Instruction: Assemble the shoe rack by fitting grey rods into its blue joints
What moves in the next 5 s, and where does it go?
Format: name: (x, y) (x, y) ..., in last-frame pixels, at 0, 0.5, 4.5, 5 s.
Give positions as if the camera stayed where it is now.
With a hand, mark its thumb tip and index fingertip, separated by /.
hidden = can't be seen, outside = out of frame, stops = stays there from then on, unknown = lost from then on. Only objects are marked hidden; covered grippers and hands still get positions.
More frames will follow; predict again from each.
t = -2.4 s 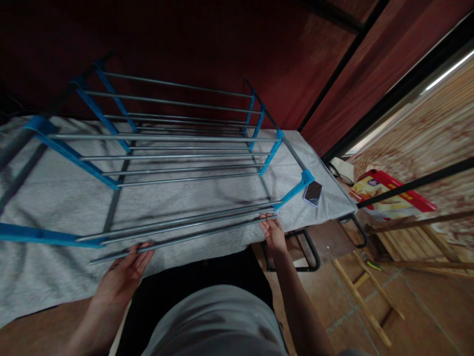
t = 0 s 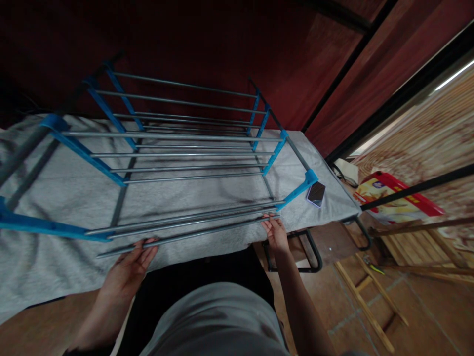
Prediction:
grey metal rod: (196, 233) (201, 233) (210, 235) (209, 236)
left hand: (143, 248)/(145, 242) (145, 248)/(143, 245) (166, 252)/(179, 240) (178, 246)/(189, 239)

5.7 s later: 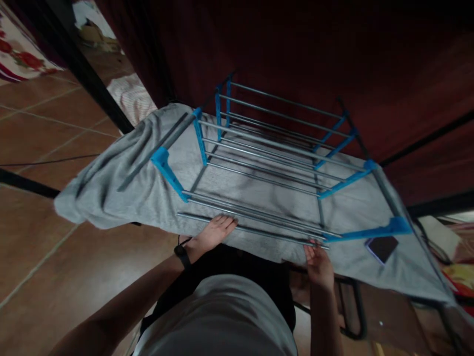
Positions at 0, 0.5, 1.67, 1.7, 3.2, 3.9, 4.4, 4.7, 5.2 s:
grey metal rod: (252, 229) (242, 227) (241, 225) (241, 225) (248, 227) (288, 236) (339, 238) (333, 237) (310, 236)
left hand: (224, 229)/(237, 223) (222, 227)/(232, 225) (229, 228)/(233, 224) (230, 228)/(233, 224) (234, 230)/(238, 224) (253, 235)/(260, 228) (256, 236)/(263, 231) (249, 232)/(254, 225) (238, 230)/(244, 223)
right hand: (317, 248)/(318, 246) (318, 243)/(319, 248) (317, 242)/(319, 246) (318, 242)/(319, 246) (311, 241)/(310, 239) (296, 241)/(292, 233) (328, 240)/(324, 230) (334, 237)/(330, 232) (338, 238)/(333, 234)

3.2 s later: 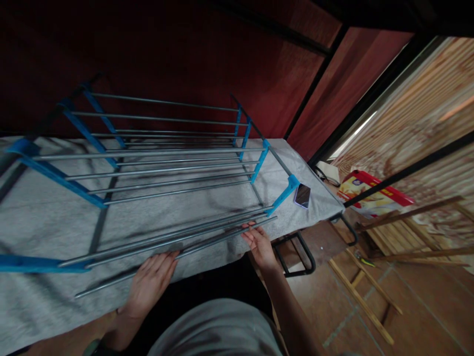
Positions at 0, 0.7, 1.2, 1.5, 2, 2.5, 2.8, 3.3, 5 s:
grey metal rod: (188, 252) (226, 238) (262, 216) (259, 216) (245, 225) (227, 235) (221, 240) (217, 245) (209, 248)
left hand: (175, 265)/(179, 255) (194, 258)/(198, 247) (197, 258)/(204, 246) (190, 258)/(194, 247) (178, 263)/(184, 250) (160, 269)/(161, 262) (158, 273)/(157, 264) (157, 276)/(155, 269) (159, 270)/(169, 262)
right hand: (251, 228)/(252, 226) (229, 240)/(227, 233) (248, 225)/(246, 217) (254, 219)/(253, 215) (261, 216)/(260, 214) (280, 213)/(274, 212) (287, 214)/(281, 215) (284, 217)/(279, 221) unknown

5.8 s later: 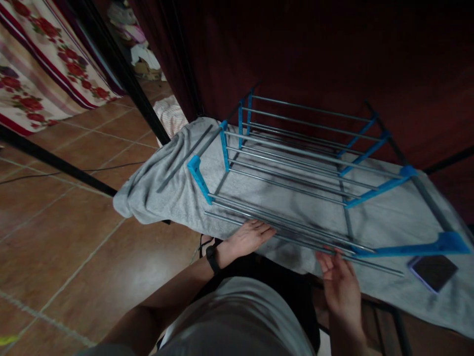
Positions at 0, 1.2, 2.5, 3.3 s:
grey metal rod: (293, 240) (236, 125) (243, 208) (250, 219)
left hand: (268, 237)/(275, 234) (275, 207)/(272, 207) (263, 213)/(261, 211) (261, 220)/(258, 227)
right hand: (337, 255)/(337, 254) (287, 251)/(286, 241) (311, 255)/(308, 249) (314, 256)/(314, 247)

